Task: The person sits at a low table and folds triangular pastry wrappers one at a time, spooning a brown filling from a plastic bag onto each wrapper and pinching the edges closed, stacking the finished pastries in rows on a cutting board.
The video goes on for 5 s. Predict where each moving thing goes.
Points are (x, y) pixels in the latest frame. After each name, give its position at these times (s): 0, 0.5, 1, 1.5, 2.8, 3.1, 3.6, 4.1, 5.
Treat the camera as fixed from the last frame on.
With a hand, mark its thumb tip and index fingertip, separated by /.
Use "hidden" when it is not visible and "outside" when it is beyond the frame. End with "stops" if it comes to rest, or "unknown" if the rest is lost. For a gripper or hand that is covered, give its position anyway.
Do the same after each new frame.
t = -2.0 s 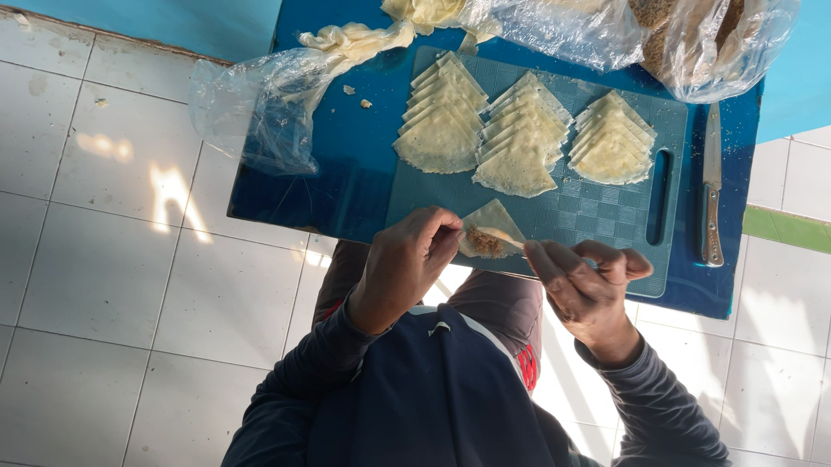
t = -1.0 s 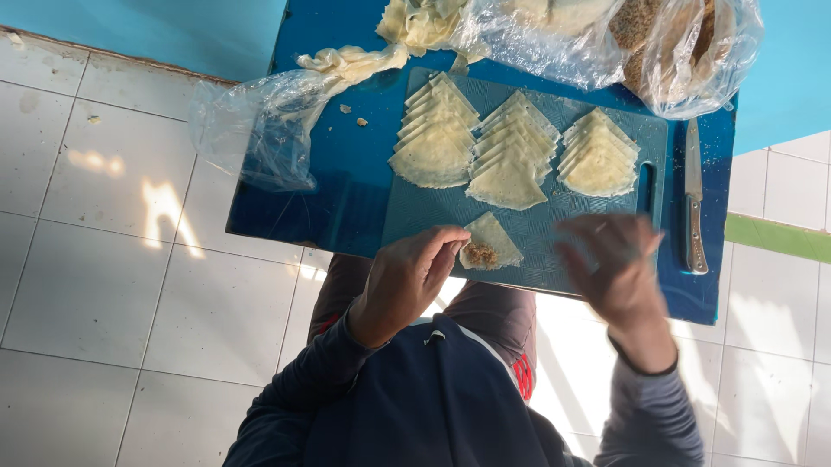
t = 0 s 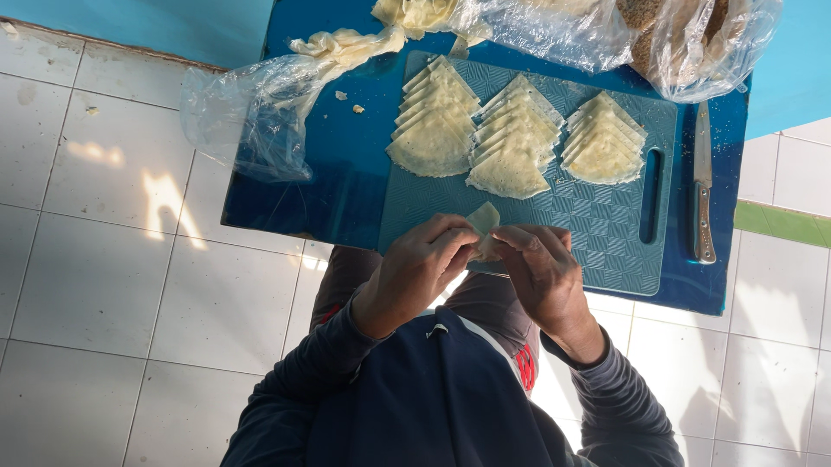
triangular pastry wrapper: (484, 231) (484, 231) (483, 228) (487, 231) (487, 226) (487, 224) (485, 221) (484, 217) (499, 276)
left hand: (473, 252)/(475, 236) (476, 274)/(479, 242) (479, 256)/(476, 240) (480, 235)/(477, 223) (479, 228)/(469, 223) (481, 230)/(473, 220) (480, 218)/(474, 211) (473, 217)/(477, 207) (471, 203)/(480, 185)
right hand: (499, 250)/(500, 232) (493, 274)/(491, 244) (491, 256)/(490, 240) (491, 244)/(494, 232) (488, 249)/(495, 229) (494, 239)/(496, 226) (499, 233)/(501, 218) (502, 240)/(498, 205) (503, 289)/(510, 273)

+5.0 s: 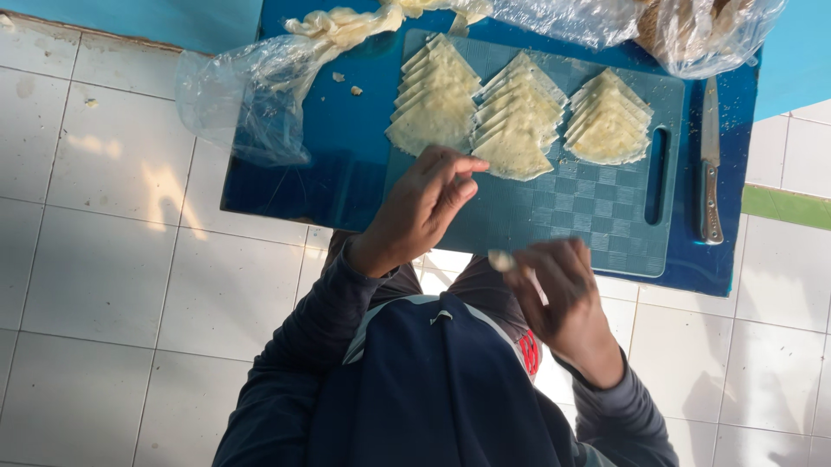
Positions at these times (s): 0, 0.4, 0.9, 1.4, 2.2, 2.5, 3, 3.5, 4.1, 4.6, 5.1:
triangular pastry wrapper: (513, 152) (513, 152) (513, 152) (506, 143) (558, 121) (582, 199) (498, 209) (490, 208) stops
left hand: (472, 186)/(481, 168) (471, 179)/(481, 169) (469, 184)/(473, 167) (465, 189)/(470, 167) (483, 192)/(484, 150) (478, 185)/(482, 148) (467, 205)/(461, 198) (456, 206)/(451, 200) stops
right hand: (506, 273)/(512, 257) (461, 238)/(464, 225) (522, 301)/(516, 280) (500, 179)/(499, 157) (590, 118)/(586, 113) (568, 167)/(565, 162) (657, 137)/(654, 156) (725, 43)/(721, 40) (731, 39)/(725, 33) (727, 43)/(717, 38) (739, 41)/(730, 36)

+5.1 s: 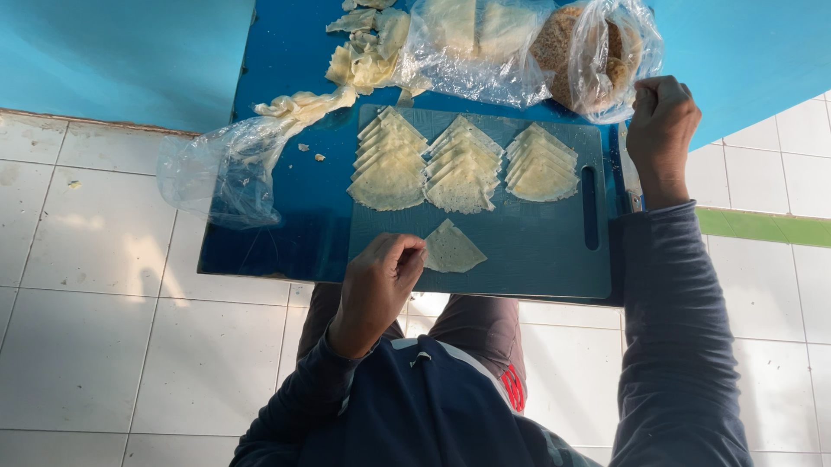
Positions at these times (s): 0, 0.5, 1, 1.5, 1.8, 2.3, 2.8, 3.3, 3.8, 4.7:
small clear plastic spoon: (628, 86) (605, 130) (465, 247) (462, 251) (460, 251) (562, 184) (617, 100) stops
left hand: (425, 253)/(421, 244) (421, 255)/(418, 245) (425, 255)/(420, 247) (427, 255)/(420, 246) (428, 257)/(421, 246) (426, 256)/(421, 243) (430, 259)/(427, 244) (440, 263)/(442, 251) (442, 264)/(445, 249) (454, 274)/(450, 255)
right hand: (648, 92)/(641, 89) (639, 152)/(625, 147) (501, 260)/(495, 252) (501, 274)/(492, 256) (503, 275)/(493, 259) (626, 212)/(614, 217) (620, 155)/(620, 135) (497, 270)/(487, 254) (470, 265)/(465, 251) (458, 293)/(461, 258)

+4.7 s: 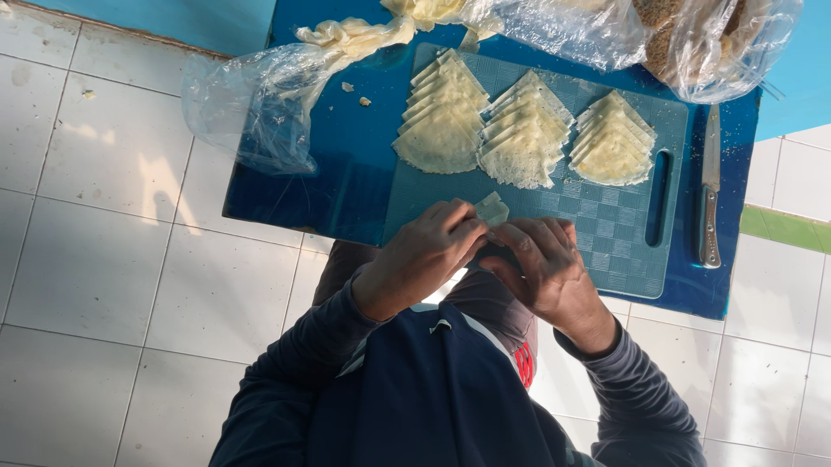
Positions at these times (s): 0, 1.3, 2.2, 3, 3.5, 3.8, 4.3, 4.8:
triangular pastry wrapper: (490, 215) (493, 222) (489, 217) (489, 214) (485, 201) (494, 200) (489, 320) hidden
left hand: (486, 247)/(485, 227) (473, 231)/(471, 224) (485, 224)/(472, 214) (482, 215)/(477, 208) (476, 200)/(481, 182) (482, 202)/(483, 188) (462, 186)/(466, 171) (420, 165)/(424, 145)
right hand: (486, 267)/(498, 232) (490, 246)/(498, 224) (497, 233)/(498, 217) (501, 227)/(502, 210) (496, 226)/(501, 183) (496, 218)/(499, 180) (503, 332)/(495, 304) (467, 277)/(464, 265)

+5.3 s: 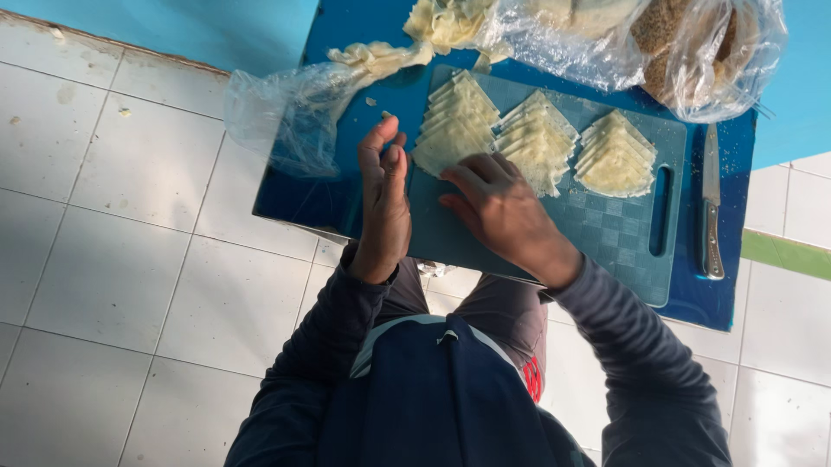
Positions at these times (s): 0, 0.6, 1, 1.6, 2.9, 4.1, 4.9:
small clear plastic spoon: (748, 101) (748, 101) (748, 101) hidden (732, 83) (753, 80) (533, 235)
triangular pastry wrapper: (453, 148) (454, 134) (490, 120) (513, 216) (509, 228) stops
left hand: (392, 154)/(392, 121) (401, 154)/(407, 121) (426, 154)/(415, 114) (489, 222)/(477, 179) (475, 224)/(470, 215) (471, 226)/(469, 217) (477, 233)/(474, 220)
right hand: (445, 200)/(446, 171) (439, 172)/(446, 162) (512, 105)/(505, 104) (495, 261)/(492, 230) (731, 98)/(735, 90) (753, 106)/(750, 100) (542, 262)/(536, 241)

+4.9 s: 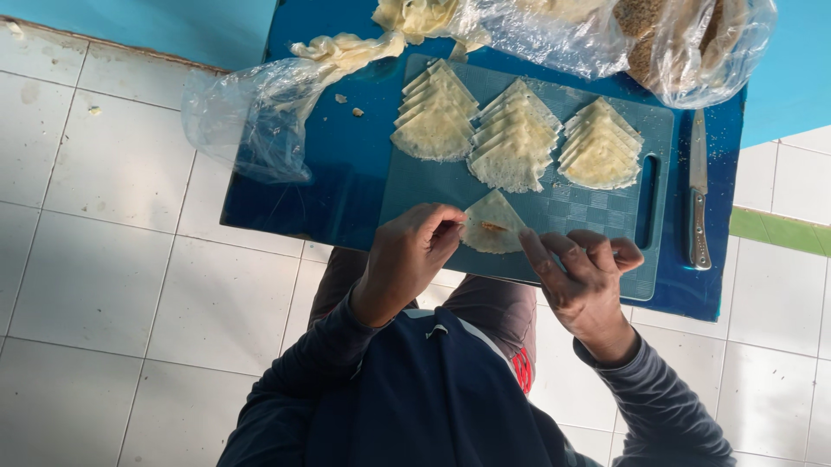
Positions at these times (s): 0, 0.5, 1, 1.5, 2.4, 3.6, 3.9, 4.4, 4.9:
small clear plastic spoon: (517, 232) (513, 235) (737, 53) hidden hidden hidden hidden hidden hidden
left hand: (461, 229)/(458, 216) (460, 230)/(460, 219) (459, 228)/(458, 217) (461, 228)/(468, 216) (481, 238)/(488, 220) (486, 241)/(480, 234) (489, 234)/(480, 223) (488, 243)/(478, 234) (476, 232)/(468, 225)
right hand: (529, 256)/(522, 235) (536, 254)/(529, 240) (752, 90)/(751, 69) (527, 252)/(524, 234) (500, 242)/(504, 226) (501, 243)/(502, 232) (497, 259)/(502, 241) (492, 254)/(498, 234) (482, 247)/(484, 230)

